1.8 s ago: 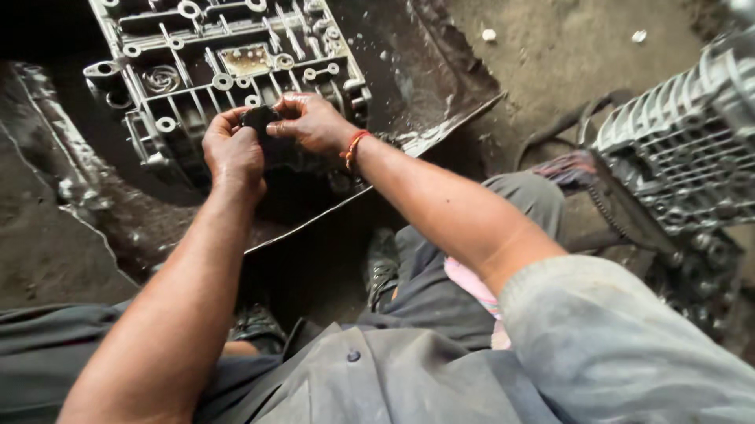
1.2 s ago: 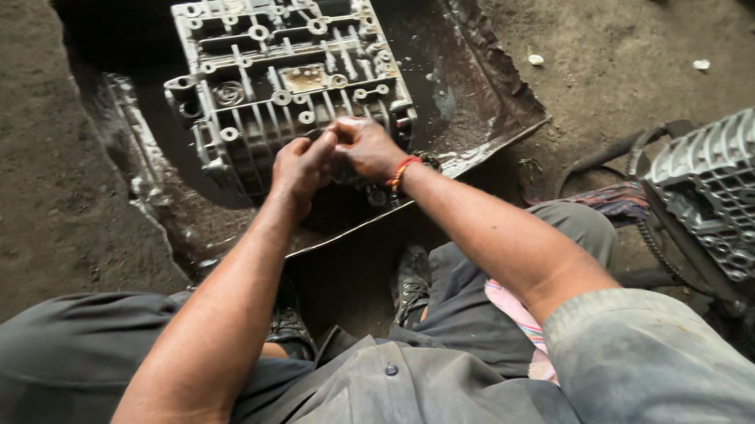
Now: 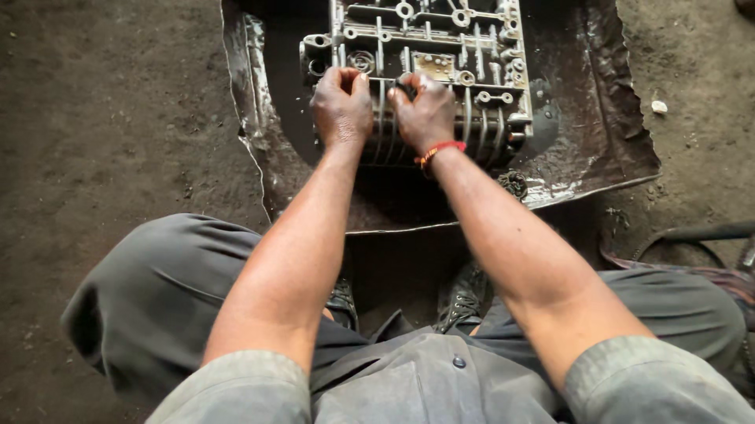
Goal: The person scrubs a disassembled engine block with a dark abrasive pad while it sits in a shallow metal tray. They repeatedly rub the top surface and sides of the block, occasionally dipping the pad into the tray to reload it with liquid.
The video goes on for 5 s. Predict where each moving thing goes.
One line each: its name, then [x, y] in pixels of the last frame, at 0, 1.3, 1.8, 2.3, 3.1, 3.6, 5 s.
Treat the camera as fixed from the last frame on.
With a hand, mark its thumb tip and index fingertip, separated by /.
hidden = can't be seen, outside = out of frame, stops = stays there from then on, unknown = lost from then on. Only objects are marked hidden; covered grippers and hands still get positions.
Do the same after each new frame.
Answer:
left hand: [364, 77]/[359, 80] [356, 94]/[356, 72] [358, 94]/[358, 76] [357, 96]/[357, 76] [360, 81]/[355, 66] [365, 98]/[353, 70] [361, 97]/[349, 72]
right hand: [393, 94]/[404, 88] [383, 106]/[387, 89] [381, 117]/[387, 115] [381, 88]/[387, 85] [390, 138]/[400, 137] [394, 97]/[401, 96] [405, 92]/[415, 87]

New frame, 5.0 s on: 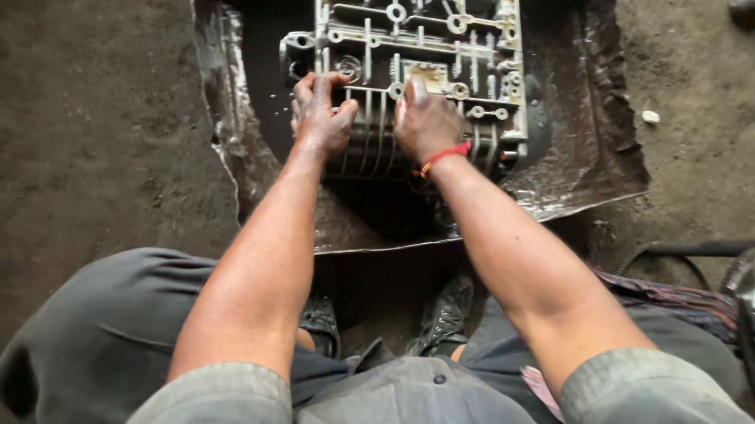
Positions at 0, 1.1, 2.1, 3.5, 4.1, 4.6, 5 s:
right hand: [402, 103]/[412, 98] [403, 117]/[406, 103] [476, 119]/[487, 116] [447, 124]/[453, 120] [441, 106]/[444, 106] [442, 130]/[446, 123] [445, 123]/[453, 113]

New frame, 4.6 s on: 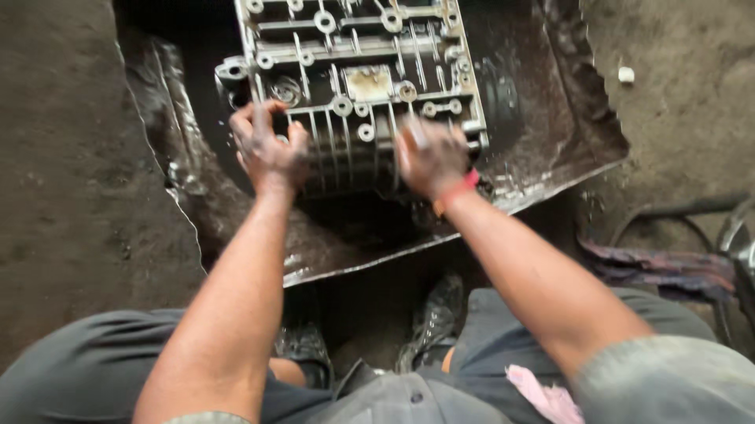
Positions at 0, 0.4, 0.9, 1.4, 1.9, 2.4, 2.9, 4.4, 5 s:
right hand: [401, 133]/[405, 125] [404, 125]/[410, 114] [399, 105]/[407, 106] [403, 121]/[411, 125] [393, 111]/[403, 115] [388, 98]/[398, 104] [396, 127]/[406, 129] [392, 124]/[402, 127] [391, 109]/[397, 110]

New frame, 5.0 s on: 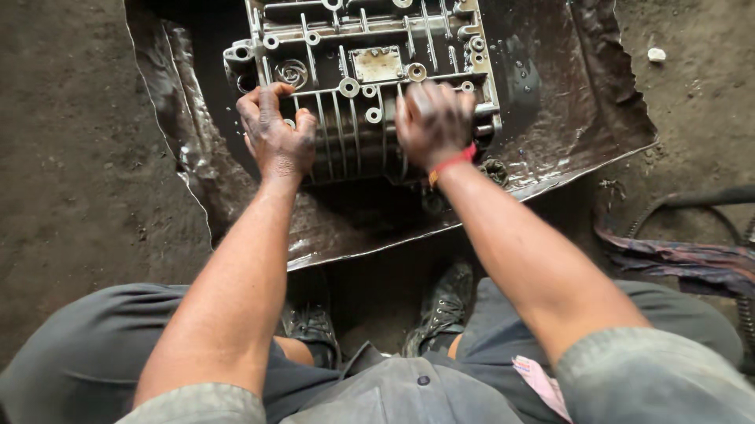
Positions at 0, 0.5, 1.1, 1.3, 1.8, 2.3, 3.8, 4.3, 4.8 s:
dark abrasive pad: hidden hidden [445, 190] [444, 188] [422, 147] [406, 160] [410, 119] hidden hidden
left hand: [304, 117]/[287, 94] [306, 124]/[289, 100] [308, 122]/[288, 85] [309, 121]/[289, 84] [309, 130]/[289, 95] stops
right hand: [403, 104]/[409, 105] [402, 149]/[414, 149] [446, 180]/[462, 169] [450, 179]/[456, 170] [424, 142]/[431, 136] [402, 161]/[408, 137] [407, 109]/[408, 107] [406, 111]/[405, 113] [396, 108]/[400, 111]

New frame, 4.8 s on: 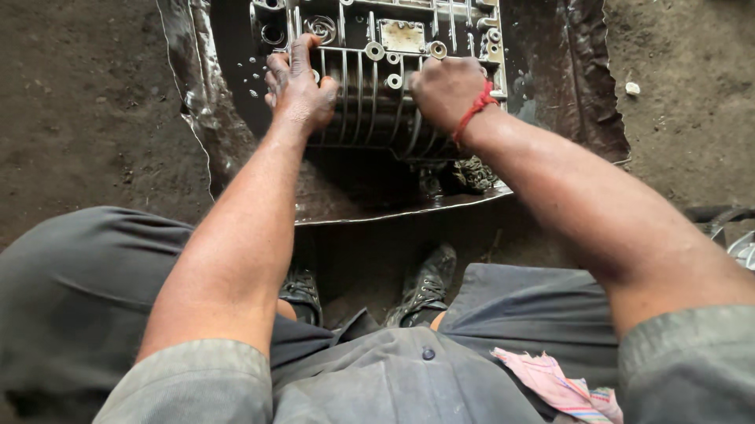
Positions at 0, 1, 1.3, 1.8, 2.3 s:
dark abrasive pad: hidden hidden [442, 121] [439, 119] [456, 97]
right hand: [429, 82]/[431, 86] [432, 111]/[433, 107] [429, 112]/[434, 111] [430, 113]/[437, 109] [454, 91]/[458, 87]

